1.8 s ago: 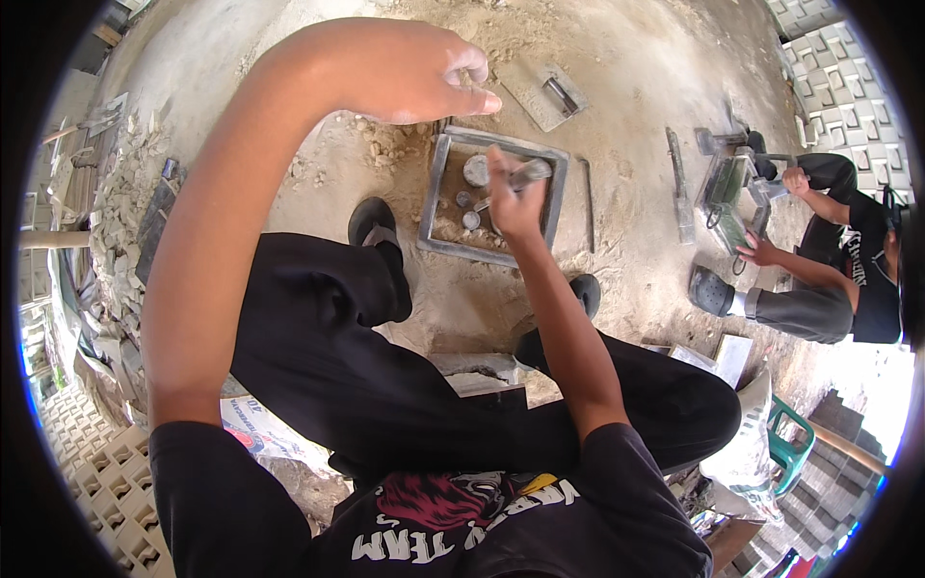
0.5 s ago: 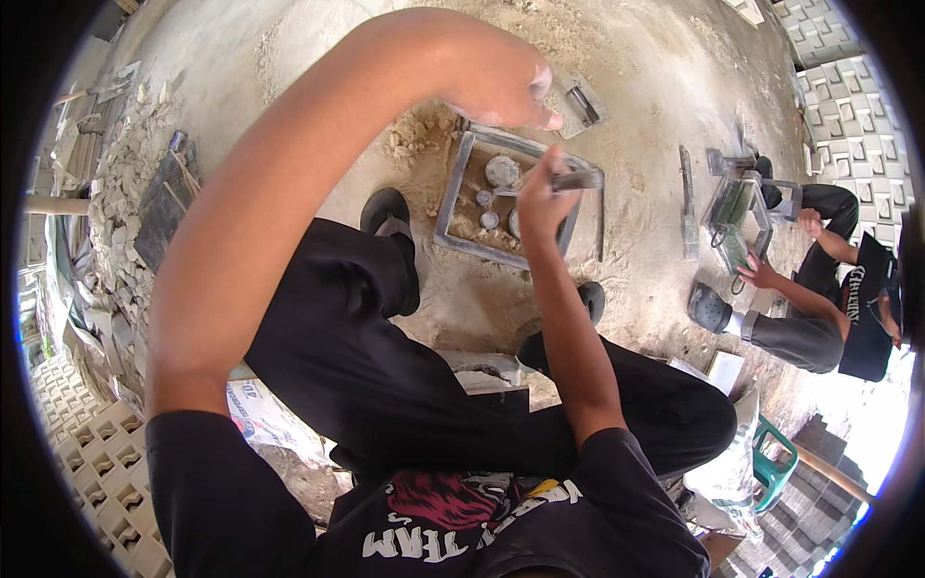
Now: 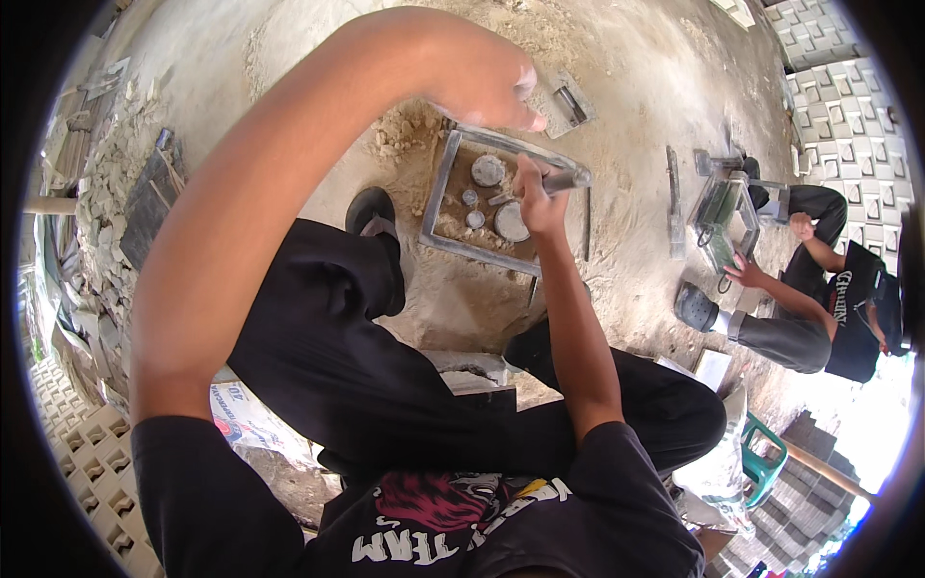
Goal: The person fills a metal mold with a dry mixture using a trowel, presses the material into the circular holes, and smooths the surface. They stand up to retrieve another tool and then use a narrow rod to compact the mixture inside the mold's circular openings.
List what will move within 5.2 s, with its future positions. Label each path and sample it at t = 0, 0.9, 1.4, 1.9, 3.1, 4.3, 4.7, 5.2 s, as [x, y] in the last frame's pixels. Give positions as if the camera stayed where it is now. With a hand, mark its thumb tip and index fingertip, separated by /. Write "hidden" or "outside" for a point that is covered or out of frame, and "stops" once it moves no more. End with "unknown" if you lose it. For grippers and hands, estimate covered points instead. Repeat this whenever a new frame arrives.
metal tamping rod: [541, 188] [510, 197] [492, 212] [521, 183] [530, 194] [518, 157] [517, 166] [539, 183]
left hand: [540, 127]/[509, 89] [561, 136]/[531, 98] [555, 134]/[526, 95] [549, 125]/[517, 87] [552, 129]/[518, 91] [554, 128]/[518, 89] [553, 126]/[516, 86] [559, 128]/[522, 92]
right hand: [519, 155]/[519, 182] [475, 196]/[487, 219] [465, 212]/[475, 218] [517, 146]/[511, 185] [514, 170]/[518, 200] [508, 132]/[502, 169] [510, 128]/[502, 166] [528, 154]/[527, 183]

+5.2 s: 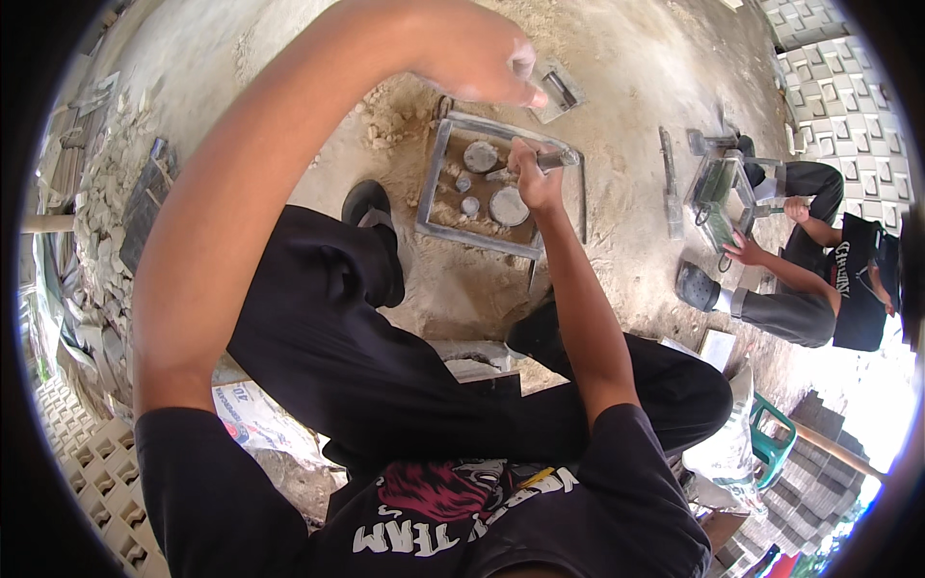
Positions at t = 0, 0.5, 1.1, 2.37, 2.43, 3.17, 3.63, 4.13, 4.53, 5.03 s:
metal tamping rod: [532, 166] [552, 167] [558, 152] [547, 109] [547, 108] [547, 113] [537, 106] [542, 125] [554, 161] [547, 148]
left hand: [544, 103]/[508, 73] [545, 99]/[512, 66] [552, 111]/[515, 72] [529, 108]/[499, 68] [523, 107]/[498, 67] [525, 109]/[496, 73] [528, 108]/[504, 71] [527, 105]/[498, 68] stops
right hand: [520, 137]/[521, 166] [545, 132]/[537, 161] [558, 115]/[550, 151] [528, 84]/[530, 102] [529, 85]/[531, 103] [536, 78]/[532, 93] [522, 74]/[520, 98] [526, 101]/[522, 126] [531, 132]/[535, 164] [523, 126]/[523, 151]

